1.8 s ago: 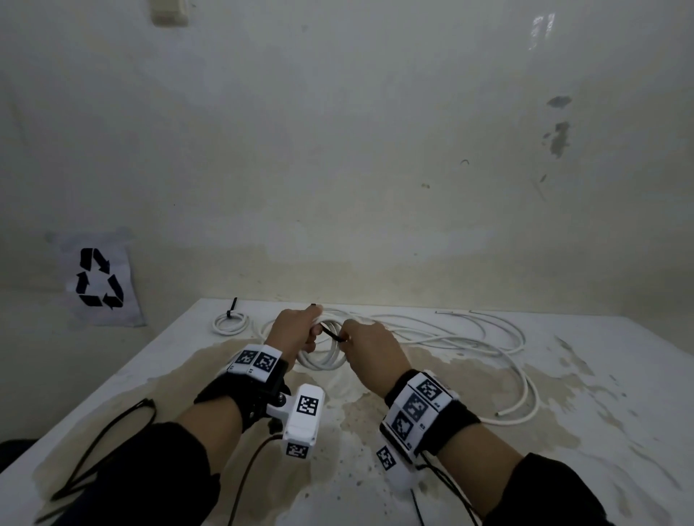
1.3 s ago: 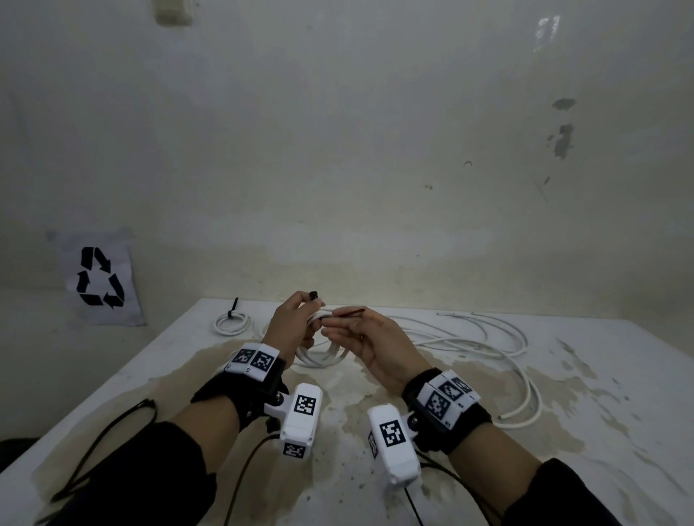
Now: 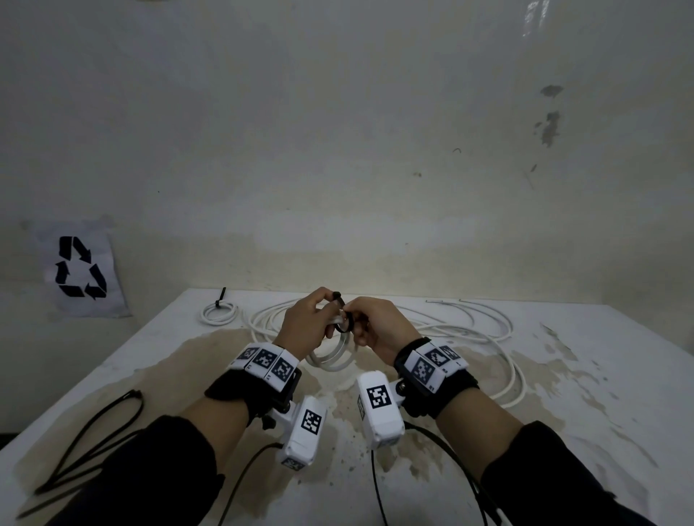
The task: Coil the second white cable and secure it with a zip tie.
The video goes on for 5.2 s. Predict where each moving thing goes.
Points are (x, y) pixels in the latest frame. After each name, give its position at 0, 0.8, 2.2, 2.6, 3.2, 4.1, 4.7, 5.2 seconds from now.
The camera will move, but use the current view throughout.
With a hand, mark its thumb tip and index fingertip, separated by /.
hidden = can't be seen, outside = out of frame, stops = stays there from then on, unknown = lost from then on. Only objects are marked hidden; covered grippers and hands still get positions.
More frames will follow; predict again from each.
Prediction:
white cable: (331, 352) (345, 358) (350, 348) (349, 352) (361, 334) (337, 329) (286, 316) (235, 310)
black zip tie: (344, 314) (359, 309) (363, 305) (360, 309) (365, 287) (336, 275) (281, 274) (227, 280)
left hand: (338, 298)/(342, 307) (352, 309)/(363, 320) (364, 306)/(353, 318) (362, 310)/(349, 324) (355, 288)/(361, 317) (326, 306)/(334, 312) (270, 311)/(276, 322) (222, 308)/(225, 317)
right hand: (349, 310)/(344, 317) (361, 291)/(367, 293) (359, 298)/(368, 311) (359, 299)/(363, 311) (379, 284)/(371, 313) (343, 294)/(350, 305) (296, 283)/(301, 312) (245, 341)/(273, 311)

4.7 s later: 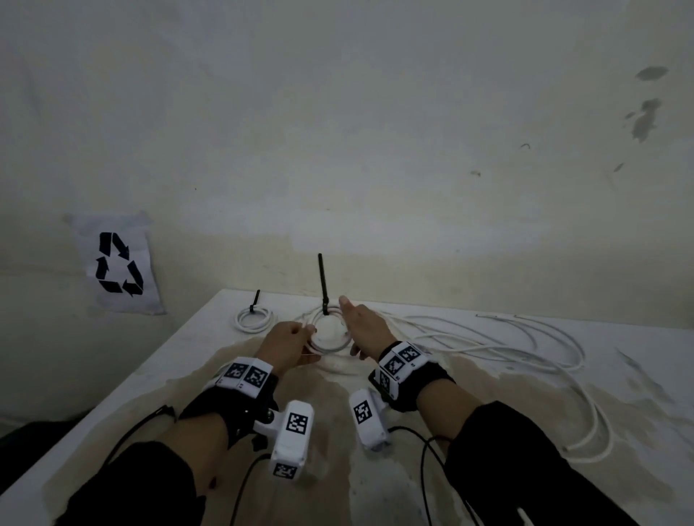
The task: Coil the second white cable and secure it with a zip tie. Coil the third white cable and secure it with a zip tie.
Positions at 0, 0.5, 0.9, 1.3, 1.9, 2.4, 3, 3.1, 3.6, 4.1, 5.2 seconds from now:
white cable: (327, 332) (271, 319) (286, 319) (311, 321) (314, 323) stops
black zip tie: (323, 284) (263, 286) (279, 288) (308, 294) stops
white cable: hidden hidden hidden (368, 318) (375, 324) (425, 282) (468, 213) (453, 212) (401, 342) (419, 335) (420, 300)
left hand: (310, 326)/(317, 338) (257, 315)/(261, 325) (274, 314)/(278, 320) (299, 314)/(299, 325) (334, 303)/(335, 309) (399, 303)/(409, 310) (425, 205)/(450, 220) (394, 191)/(411, 198) (355, 228)/(372, 237) (410, 268)/(416, 288) (383, 212)/(396, 230)
right hand: (340, 296)/(343, 327) (281, 353)/(310, 319) (330, 333)/(333, 324) (375, 335)/(377, 332) (378, 342)/(388, 342) (427, 318)/(435, 334) (465, 260)/(462, 277) (465, 277)/(466, 293) (454, 359)/(452, 364) (458, 333)/(459, 347) (430, 343)/(442, 347)

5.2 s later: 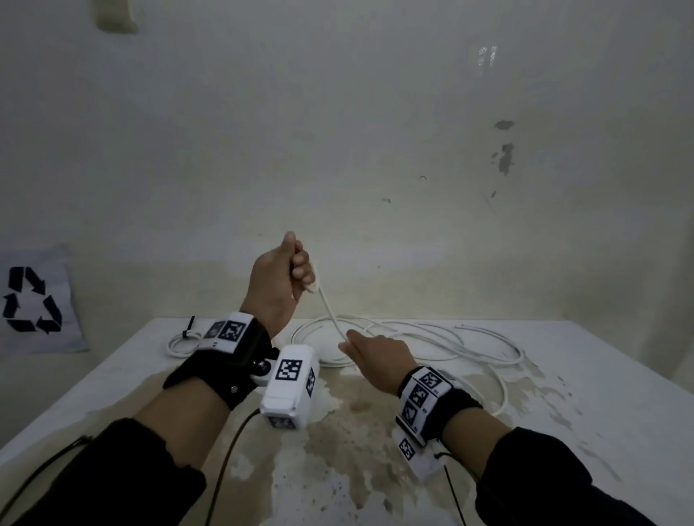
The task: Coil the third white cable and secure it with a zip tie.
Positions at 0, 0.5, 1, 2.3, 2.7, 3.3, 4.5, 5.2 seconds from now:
white cable: (327, 307) (329, 339) (310, 306) (312, 304) (306, 323) (344, 373) (335, 340) (318, 363)
left hand: (288, 234)/(297, 248) (330, 320)/(322, 346) (290, 255)/(294, 271) (293, 264)/(296, 285) (322, 312)/(317, 337) (354, 344)/(349, 361) (320, 308)/(326, 328) (319, 319)/(321, 340)
right hand: (342, 344)/(354, 348) (344, 331)/(365, 343) (335, 360)/(348, 367) (333, 340)/(340, 344) (333, 352)/(332, 350) (341, 310)/(349, 330) (340, 290)/(338, 327) (316, 299)/(325, 334)

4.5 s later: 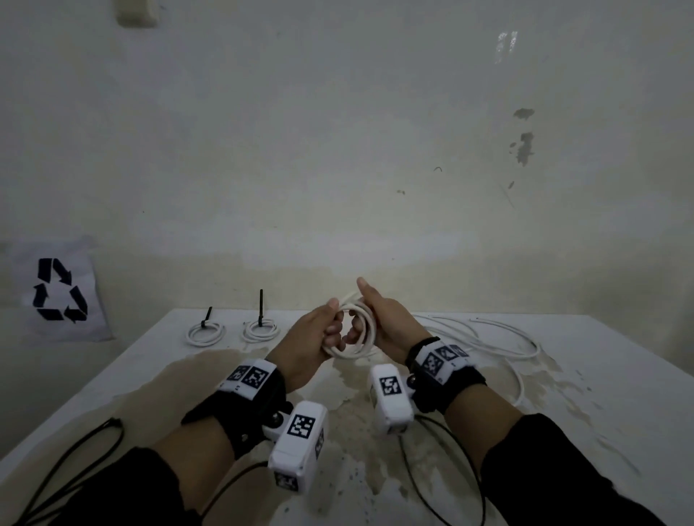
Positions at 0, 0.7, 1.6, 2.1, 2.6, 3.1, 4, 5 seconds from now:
white cable: (351, 330) (335, 352) (47, 400) outside (111, 388) (250, 359) (298, 354) (299, 361)
black zip tie: hidden hidden (97, 476) (44, 492) (164, 337) (244, 325) (291, 326) (298, 343)
left hand: (336, 298)/(343, 318) (336, 308)/(338, 330) (35, 362)/(16, 375) outside (110, 350)/(98, 360) (245, 318)/(254, 326) (298, 316)/(299, 327) (299, 325)/(300, 337)
right hand: (356, 280)/(354, 317) (332, 290)/(341, 323) (138, 459)/(131, 456) (72, 485)/(80, 475) (178, 324)/(181, 320) (261, 354)/(266, 354) (316, 326)/(321, 330) (318, 360)/(331, 357)

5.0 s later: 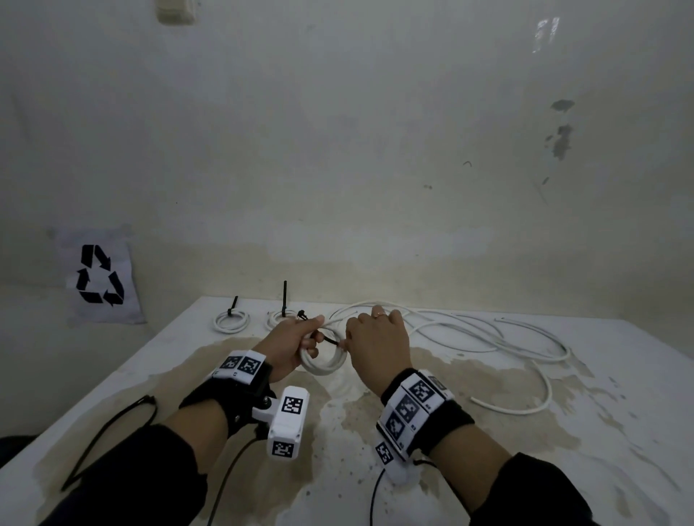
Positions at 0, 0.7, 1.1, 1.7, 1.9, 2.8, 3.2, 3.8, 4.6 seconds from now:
white cable: (323, 351) (318, 350) (334, 360) (338, 368) (341, 375) (350, 385) (346, 386) (348, 407) (372, 373)
black zip tie: (322, 334) (324, 323) (339, 326) (351, 331) (356, 338) (366, 338) (365, 340) (368, 357) (375, 316)
left hand: (323, 316)/(324, 328) (319, 314)/(313, 318) (338, 323)/(333, 322) (352, 335)/(343, 335) (356, 340)/(346, 342) (365, 334)/(365, 355) (368, 341)/(365, 357) (372, 356)/(364, 372) (377, 332)/(378, 357)
right hand: (342, 351)/(354, 349) (337, 327)/(328, 324) (343, 324)/(343, 337) (351, 318)/(351, 319) (356, 321)/(350, 325) (364, 325)/(369, 338) (363, 329)/(367, 342) (368, 345)/(374, 353) (388, 334)/(384, 350)

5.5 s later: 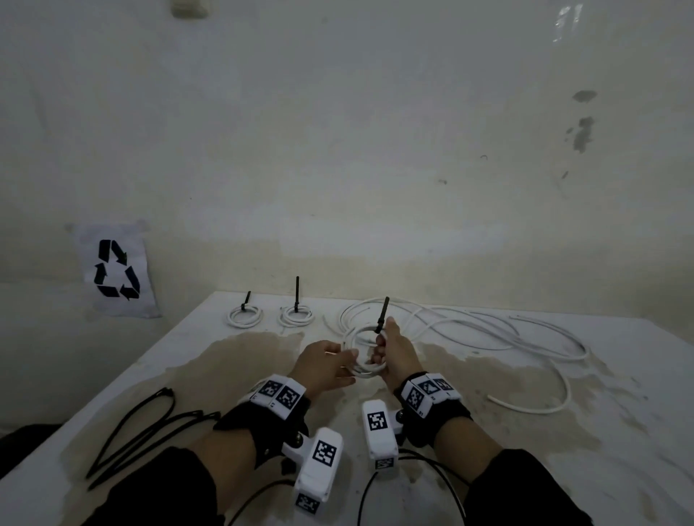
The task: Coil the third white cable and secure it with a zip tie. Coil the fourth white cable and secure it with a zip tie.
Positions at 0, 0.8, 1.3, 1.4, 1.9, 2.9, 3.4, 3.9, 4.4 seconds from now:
white cable: (363, 352) (226, 329) (221, 339) (221, 338) hidden hidden (222, 345) stops
black zip tie: (383, 314) (234, 307) (234, 316) (233, 314) hidden hidden (239, 324) stops
white cable: hidden (351, 319) (348, 326) (347, 325) (342, 323) (359, 260) (345, 338) (385, 321) (375, 302)
left hand: (359, 351)/(353, 357) (220, 326)/(216, 337) (210, 333)/(204, 352) (212, 335)/(203, 352) (271, 305)/(272, 314) (327, 229)/(331, 232) (345, 284)/(345, 296) (373, 320)/(376, 337) (352, 245)/(365, 265)
right hand: (389, 317)/(377, 339) (360, 332)/(361, 331) (361, 330)/(362, 336) (362, 328)/(360, 335) (348, 312)/(347, 315) (371, 306)/(374, 307) (353, 349)/(364, 344) (390, 316)/(416, 322) (387, 341)/(393, 345)

